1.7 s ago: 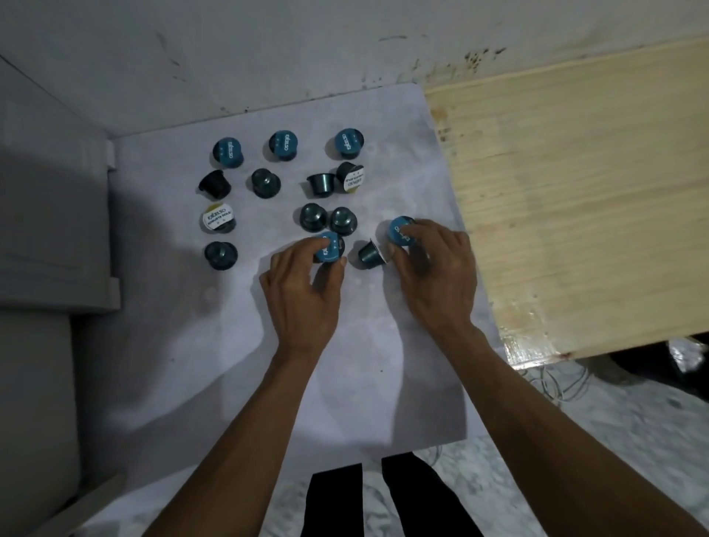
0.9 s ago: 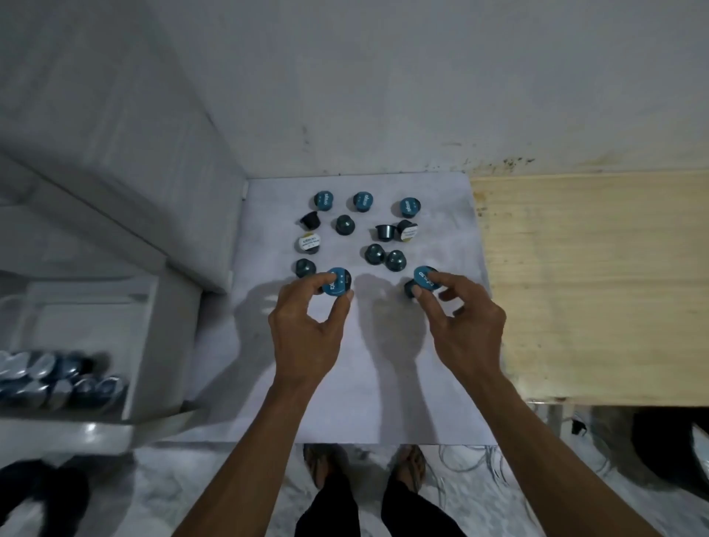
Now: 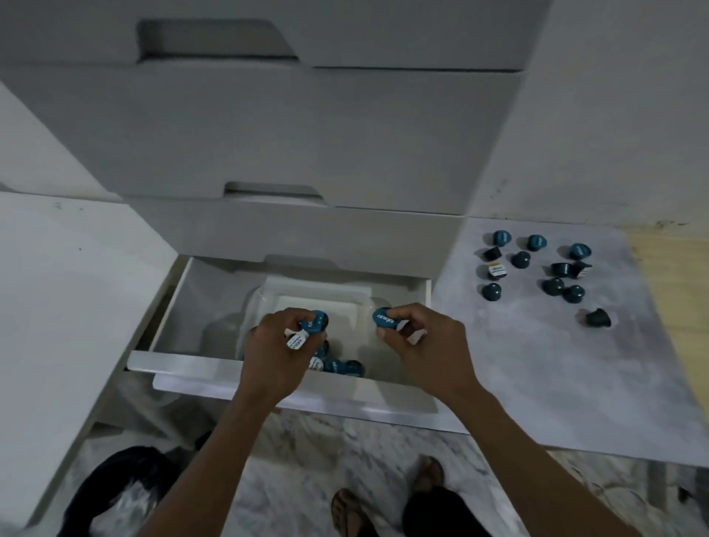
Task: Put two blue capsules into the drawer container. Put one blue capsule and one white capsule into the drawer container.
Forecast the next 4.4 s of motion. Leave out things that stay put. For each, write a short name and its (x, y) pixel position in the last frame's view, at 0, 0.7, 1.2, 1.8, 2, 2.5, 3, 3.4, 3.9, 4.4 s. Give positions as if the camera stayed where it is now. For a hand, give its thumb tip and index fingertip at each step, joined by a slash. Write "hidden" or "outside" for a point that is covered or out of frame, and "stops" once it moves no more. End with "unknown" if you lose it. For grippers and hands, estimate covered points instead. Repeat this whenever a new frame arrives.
blue coffee capsule: (316, 322) (331, 321) (331, 324) (336, 342) (336, 345) stops
blue coffee capsule: (384, 319) (351, 331) (352, 330) (353, 345) stops
left hand: (321, 334)/(317, 320) (334, 331)/(333, 320) (332, 339)/(333, 326) (331, 341)/(339, 329) (332, 342)/(340, 330) (335, 324)/(335, 312) (423, 305)/(416, 297) (577, 313)/(571, 307) (562, 292)/(551, 269) (556, 291)/(552, 280)
right hand: (382, 330)/(386, 317) (349, 332)/(350, 325) (355, 336)/(354, 325) (354, 332)/(349, 330) (354, 335)/(349, 334) (352, 315)/(355, 299) (450, 299)/(455, 285) (620, 306)/(621, 301) (598, 303)/(609, 307) (595, 307)/(593, 298)

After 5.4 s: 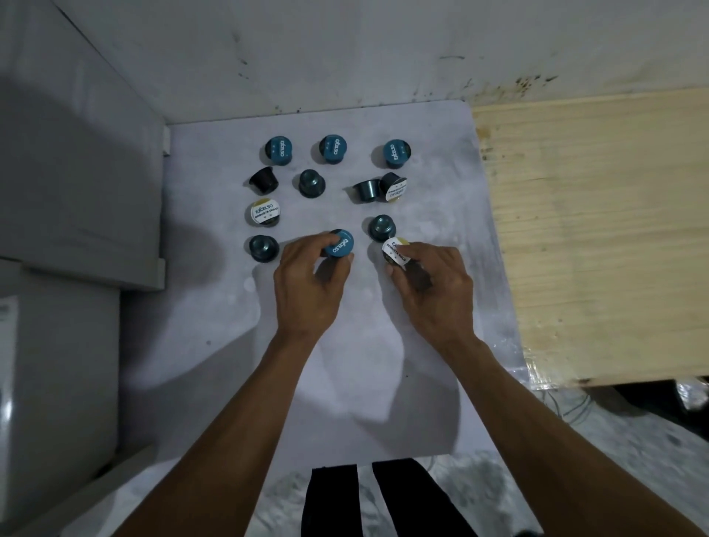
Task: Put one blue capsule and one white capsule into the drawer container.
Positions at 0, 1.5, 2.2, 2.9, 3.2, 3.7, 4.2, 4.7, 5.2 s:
blue coffee capsule: (339, 244) outside outside outside outside outside stops
white-lidded coffee capsule: (397, 251) outside outside outside outside outside outside stops
left hand: (347, 254)/(334, 237) outside outside outside outside outside outside outside outside
right hand: (397, 263)/(407, 250) outside outside outside outside outside outside outside outside

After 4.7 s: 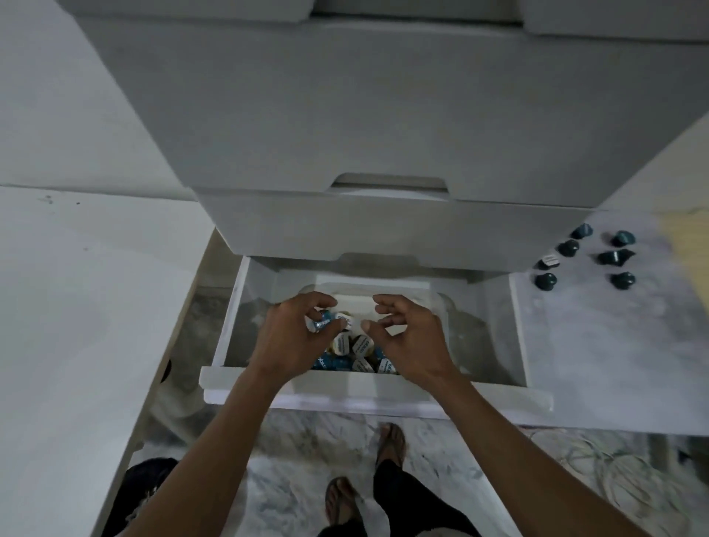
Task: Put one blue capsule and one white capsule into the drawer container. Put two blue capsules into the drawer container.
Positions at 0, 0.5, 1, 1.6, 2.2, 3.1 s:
blue coffee capsule: (545, 281) (545, 281) (545, 281) (545, 281) (558, 287) (580, 295)
blue coffee capsule: (623, 281) (623, 281) (623, 281) (623, 281) (612, 295) (617, 300)
left hand: (344, 321)/(334, 304) (511, 345)/(502, 324) (664, 341)/(651, 324) (576, 294)/(563, 276) (570, 288)/(563, 273) (598, 304)/(584, 293)
right hand: (364, 323)/(374, 297) (535, 352)/(546, 328) outside (645, 293)/(644, 270) (627, 295)/(617, 286) (623, 308)/(630, 298)

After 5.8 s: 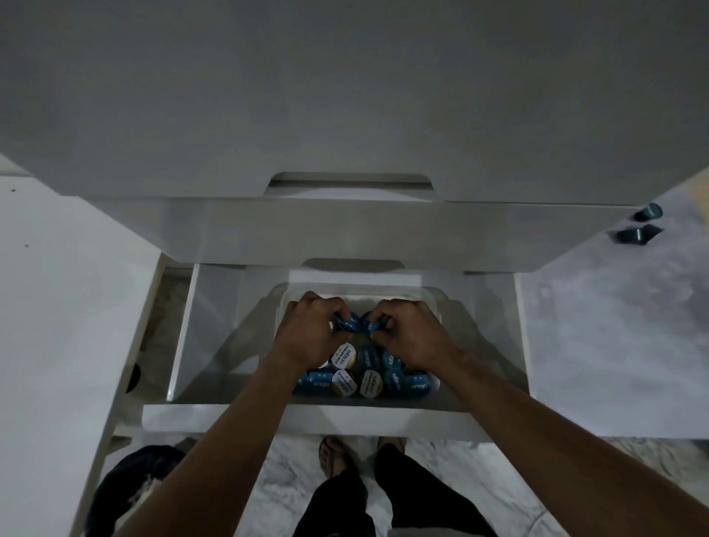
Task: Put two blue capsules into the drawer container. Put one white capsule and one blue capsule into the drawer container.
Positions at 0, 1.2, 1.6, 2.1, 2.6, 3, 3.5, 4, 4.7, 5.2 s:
white-lidded coffee capsule: hidden hidden (552, 239) (552, 239) (552, 239) (552, 239) (554, 237) (554, 242) (555, 243) (567, 246)
blue coffee capsule: hidden hidden (579, 227) (579, 227) (579, 227) (579, 227) (577, 226) (576, 237) (586, 247) (599, 239)
left hand: (351, 333)/(351, 317) (348, 328)/(352, 315) (358, 331)/(350, 308) (476, 381)/(458, 341) (700, 309)/(693, 282) (612, 261)/(601, 240) (571, 250)/(561, 231) (568, 248)/(559, 236) (572, 250)/(561, 237) (582, 253)/(575, 241)
right hand: (373, 335)/(370, 322) (372, 325)/(370, 312) (386, 324)/(387, 299) (484, 383)/(492, 343) outside (678, 247)/(672, 228) (595, 238)/(587, 219) (591, 239)/(584, 224) (594, 252)/(600, 245) (612, 246)/(616, 236)

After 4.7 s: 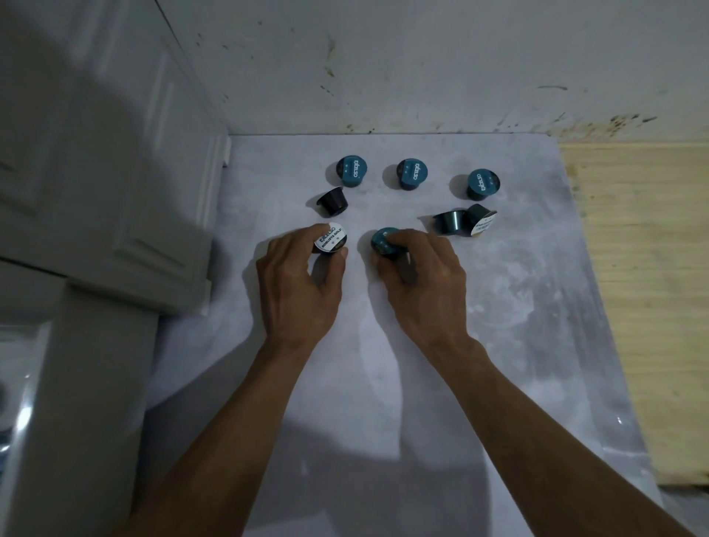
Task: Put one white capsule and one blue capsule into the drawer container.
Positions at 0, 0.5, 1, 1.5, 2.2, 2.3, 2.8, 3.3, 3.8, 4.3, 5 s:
white-lidded coffee capsule: (329, 238) (321, 244) (70, 356) outside outside outside outside outside outside outside outside
blue coffee capsule: (387, 241) (383, 229) (227, 296) outside outside outside outside outside outside outside outside
left hand: (343, 249)/(328, 229) (332, 257)/(319, 237) (101, 389)/(55, 337) unknown
right hand: (381, 252)/(392, 240) (380, 243)/(390, 225) (206, 339)/(232, 281) outside outside outside outside outside outside outside outside

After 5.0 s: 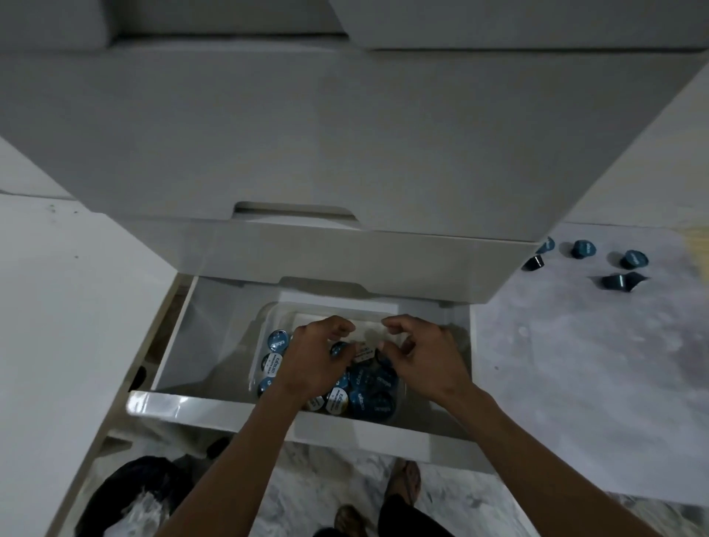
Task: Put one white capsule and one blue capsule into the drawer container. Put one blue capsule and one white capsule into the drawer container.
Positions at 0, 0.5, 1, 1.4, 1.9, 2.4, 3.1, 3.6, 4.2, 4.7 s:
blue coffee capsule: (614, 282) (614, 282) (614, 282) (614, 282) (618, 276) (620, 281) (643, 275) (487, 382) (261, 333) (285, 314)
white-lidded coffee capsule: (634, 281) (634, 281) (634, 281) (634, 281) (638, 279) (657, 287) (678, 286) (582, 368) (346, 339) (311, 317)
left hand: (354, 345)/(352, 328) (380, 367)/(373, 348) (612, 366)/(602, 338) (665, 283)/(653, 267) (626, 269)/(611, 259) (633, 288)/(626, 274) (655, 284)/(651, 273) (503, 408)/(488, 383) (265, 349)/(260, 336) (284, 322)/(288, 311)
right hand: (380, 342)/(382, 321) (424, 371)/(432, 346) (694, 350)/(705, 325) outside (638, 281)/(634, 266) (646, 288)/(656, 270) (681, 294)/(683, 283) (581, 393)/(592, 375) (340, 358)/(343, 342) (309, 321)/(304, 313)

